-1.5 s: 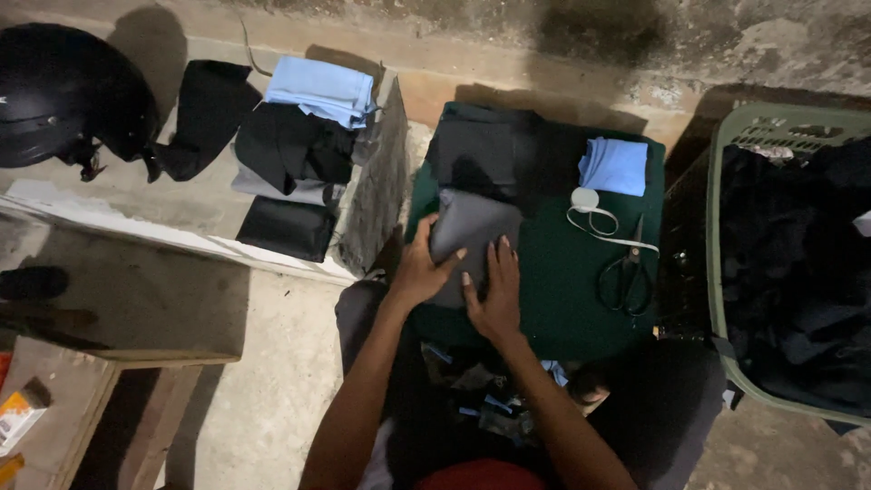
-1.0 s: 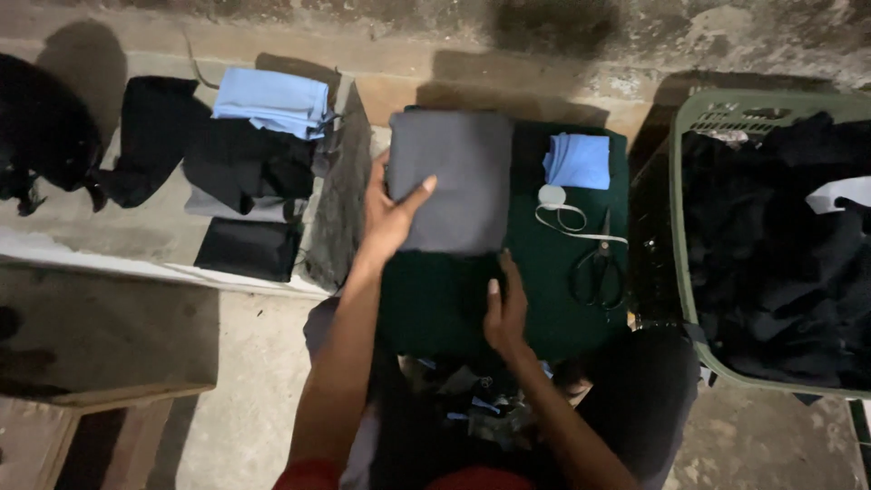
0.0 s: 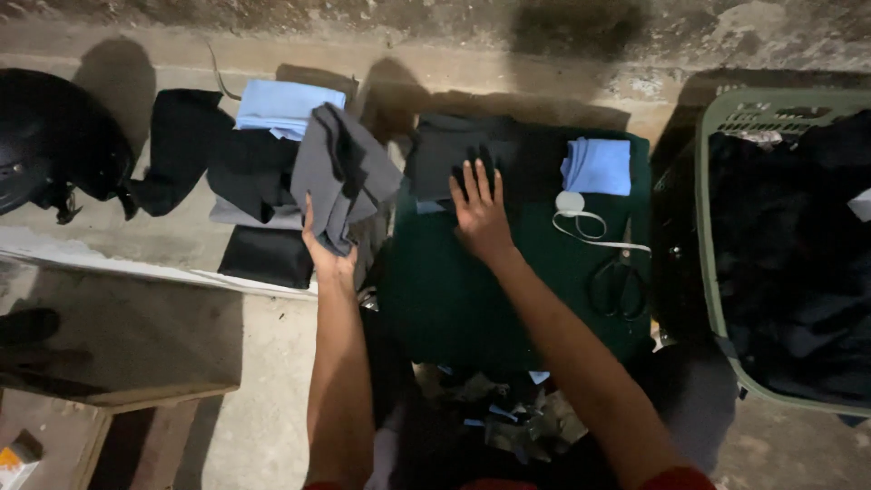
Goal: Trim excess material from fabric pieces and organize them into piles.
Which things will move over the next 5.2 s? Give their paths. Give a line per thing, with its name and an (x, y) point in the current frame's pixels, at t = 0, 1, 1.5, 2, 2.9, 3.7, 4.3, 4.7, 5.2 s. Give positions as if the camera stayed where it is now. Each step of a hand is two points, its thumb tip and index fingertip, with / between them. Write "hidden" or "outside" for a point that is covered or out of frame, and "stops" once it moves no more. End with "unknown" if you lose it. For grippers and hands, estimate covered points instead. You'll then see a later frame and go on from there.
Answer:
gray folded fabric stack: (343, 174) (364, 184) (443, 165) (475, 156) stops
black and slate-blue fabric stack: (460, 155) (473, 151) (594, 88) (678, 103) (665, 215) (660, 219) (660, 219) (680, 216) (692, 205)
small folded black fabric: (542, 158) (542, 158) (542, 158) (542, 158) (544, 139) (545, 100) (551, 91) (559, 32) (560, 100)
small light blue fabric stack: (597, 166) (597, 166) (597, 166) (597, 166) (597, 166) (567, 131) (566, 167) stops
left hand: (310, 194)/(321, 177) (334, 196)/(348, 179) (431, 138)/(398, 151) (460, 148)/(426, 131) (535, 163)/(547, 142) (528, 119)/(537, 86) (521, 113)/(526, 65) (528, 38)/(527, 7) (509, 111)/(526, 72)
right hand: (469, 215)/(451, 180) (499, 167)/(495, 137) (603, 102)/(608, 98) (659, 121)/(677, 122) (659, 221)/(655, 228) (638, 223)/(662, 240) (631, 223)/(656, 236) (649, 221)/(665, 222) (632, 209)/(665, 242)

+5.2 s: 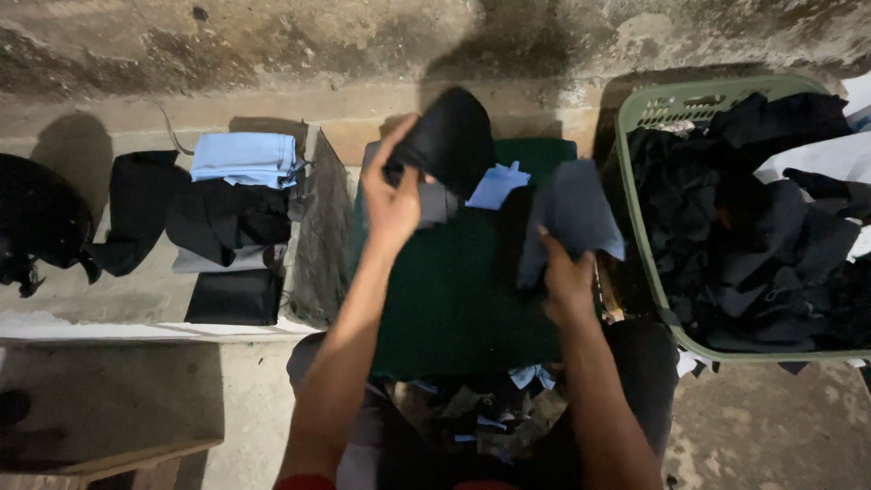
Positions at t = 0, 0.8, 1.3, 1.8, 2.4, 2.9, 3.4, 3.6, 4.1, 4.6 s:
black and slate-blue fabric stack: (565, 225) (490, 273) (435, 285) (314, 291) (97, 305) (141, 299) (150, 308) (136, 317) (167, 288) (167, 288)
small folded black fabric: (446, 140) (438, 262) (396, 299) (263, 304) (129, 321) (149, 320) (150, 328) (137, 339) (145, 334) (153, 301)
small light blue fabric stack: (498, 185) (498, 185) (498, 185) (498, 185) (498, 185) (498, 185) (492, 212) (495, 211) (453, 171) (385, 184)
left hand: (405, 155)/(408, 120) (435, 289)/(416, 239) (430, 331)/(399, 273) (339, 308)/(323, 293) (188, 311)/(189, 315) (209, 313)/(202, 339) (210, 316)/(187, 350) (204, 325)/(177, 357) (210, 338)/(204, 348) (235, 338)/(215, 357)
right hand: (539, 229)/(583, 254) (486, 256)/(485, 265) (425, 301)/(453, 293) (361, 289)/(375, 285) (407, 306)/(412, 304) (414, 301)/(417, 300) (488, 248)/(476, 208) (491, 235)/(479, 201) (456, 191)/(445, 159) (399, 216)/(370, 168)

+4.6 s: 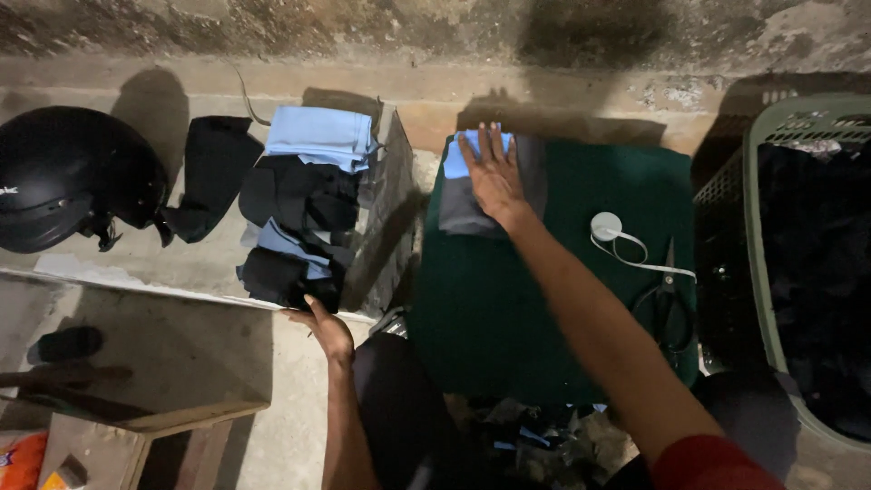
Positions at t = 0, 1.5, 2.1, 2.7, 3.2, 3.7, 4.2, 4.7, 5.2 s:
small light blue fabric stack: (474, 154) (475, 120) stops
white round tape measure: (606, 226) (591, 268) (622, 327) (565, 340) (497, 306) (476, 283) (507, 290) (521, 258) (558, 168)
left hand: (307, 294)/(285, 309) (473, 291)/(466, 277) (547, 298)/(540, 277) (564, 342)/(561, 332) (487, 306)/(494, 297) (476, 285)/(474, 275) (512, 292)/(503, 270) (522, 259)/(513, 245) (555, 184)/(559, 156)
right hand: (480, 190)/(460, 134) (565, 277)/(572, 265) (601, 322)/(608, 323) (556, 349)/(575, 339) (628, 353)/(624, 360) (632, 353)/(612, 364) (570, 320)/(570, 325) (574, 307)/(577, 315) (581, 300)/(586, 310)

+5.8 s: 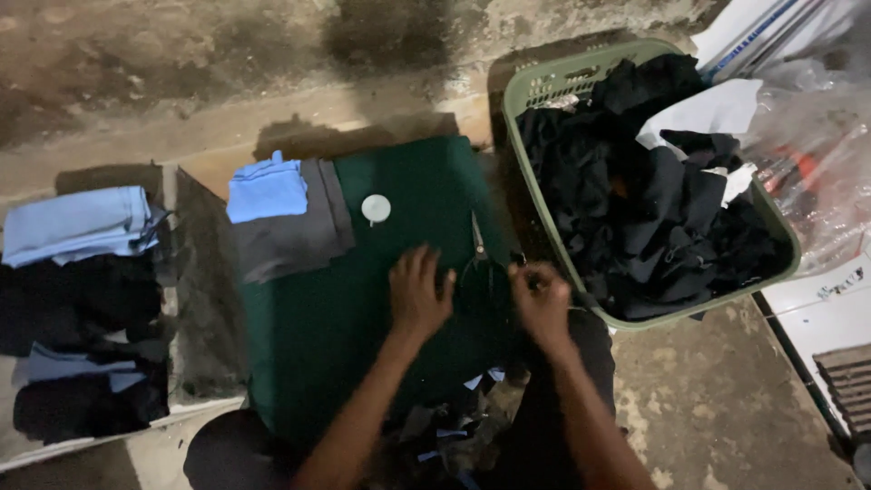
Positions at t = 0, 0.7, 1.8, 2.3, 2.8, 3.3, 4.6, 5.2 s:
large black fabric scrap: (619, 177) (618, 182) (638, 141) (531, 159) (377, 311) (153, 488) (321, 426) (325, 412)
left hand: (454, 275)/(439, 256) (488, 310)/(462, 273) (585, 116)/(550, 170) (460, 81)/(459, 69) (236, 200)/(247, 170) (271, 334)/(286, 286) (349, 363)/(358, 344) (343, 326)/(357, 315)
right hand: (508, 271)/(512, 280) (585, 178)/(581, 173) (650, 193)/(668, 114) (621, 207)/(627, 191) (576, 305)/(575, 264) (312, 406)/(327, 324) (367, 310)/(373, 334) (361, 326)/(364, 328)

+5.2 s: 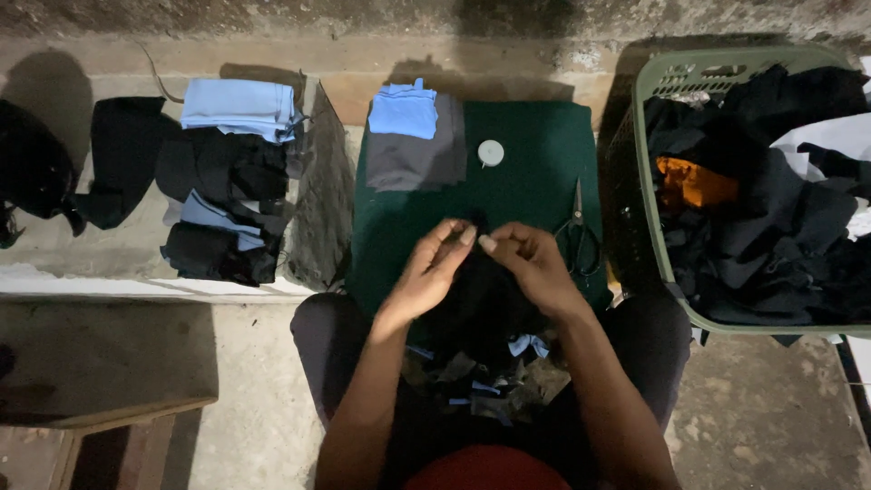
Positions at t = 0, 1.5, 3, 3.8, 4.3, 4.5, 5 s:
large black fabric scrap: (476, 283) (472, 292) (495, 285) (468, 288) (463, 298) (463, 299) (469, 294)
left hand: (467, 237)/(478, 233) (469, 248)/(475, 240) (427, 331)/(418, 305) (428, 269)/(413, 225) (414, 291)/(398, 270) (415, 291)/(406, 263) (429, 280)/(414, 250)
right hand: (484, 242)/(483, 246) (479, 274)/(487, 273) (584, 239)/(597, 223) (525, 277)/(519, 261) (522, 282)/(529, 258) (520, 287)/(528, 262) (529, 278)/(536, 234)

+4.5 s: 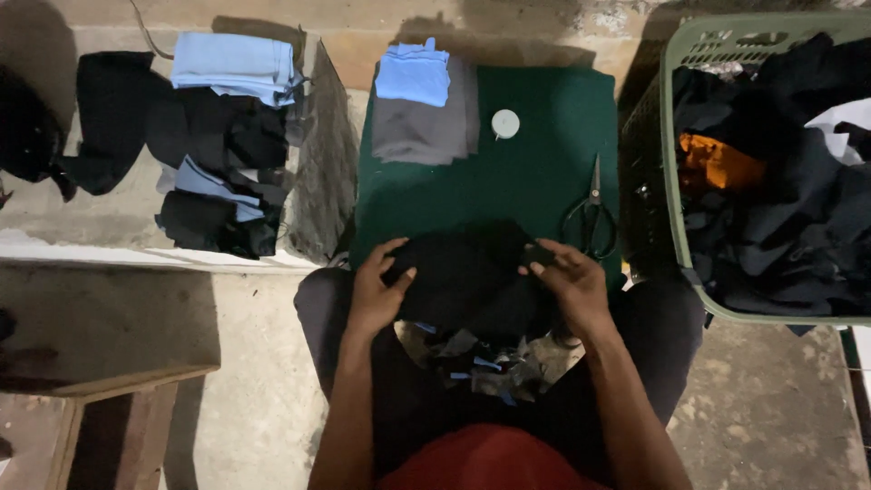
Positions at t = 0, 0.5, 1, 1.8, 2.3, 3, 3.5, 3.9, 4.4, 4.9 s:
large black fabric scrap: (465, 279) (473, 277) (502, 274) (471, 267) (482, 279) (493, 290) (489, 289) (479, 282) stops
left hand: (416, 270)/(406, 240) (430, 260)/(415, 228) (488, 284)/(476, 257) (398, 244)/(398, 228) (486, 284)/(494, 234) (517, 286)/(508, 279) (503, 275)/(499, 269) (472, 234)/(471, 255) (464, 231)/(449, 268) (466, 250)/(466, 243)
right hand: (527, 269)/(535, 242) (538, 262)/(547, 215) (529, 251)/(535, 196) (555, 227)/(564, 177) (500, 239)/(499, 187) (495, 231)/(469, 225) (495, 220)/(468, 217) (491, 273)/(496, 253) (498, 255)/(502, 249) (498, 242)/(504, 246)

